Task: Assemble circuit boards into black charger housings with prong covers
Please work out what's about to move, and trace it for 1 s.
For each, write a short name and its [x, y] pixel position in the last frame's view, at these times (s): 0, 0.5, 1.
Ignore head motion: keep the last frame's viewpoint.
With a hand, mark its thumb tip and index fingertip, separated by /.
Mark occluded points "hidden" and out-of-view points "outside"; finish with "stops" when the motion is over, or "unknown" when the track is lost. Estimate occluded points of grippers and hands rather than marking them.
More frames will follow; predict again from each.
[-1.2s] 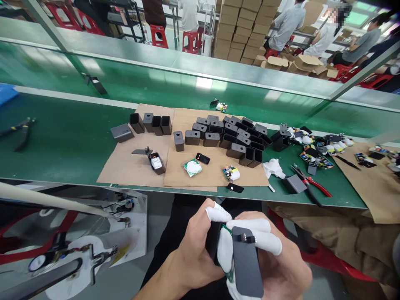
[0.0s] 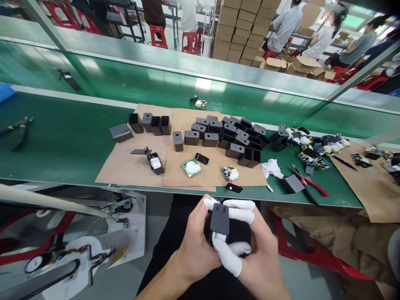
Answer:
black charger housing: [209, 230] [209, 245] [230, 223]
green circuit board with white padding and black prong cover: [219, 225] [218, 214] [233, 195]
left hand: [258, 257]/[224, 221] [203, 206]/[222, 220] [226, 238]/[219, 199]
right hand: [221, 235]/[223, 217] [220, 261]/[226, 228] [246, 235]/[241, 202]

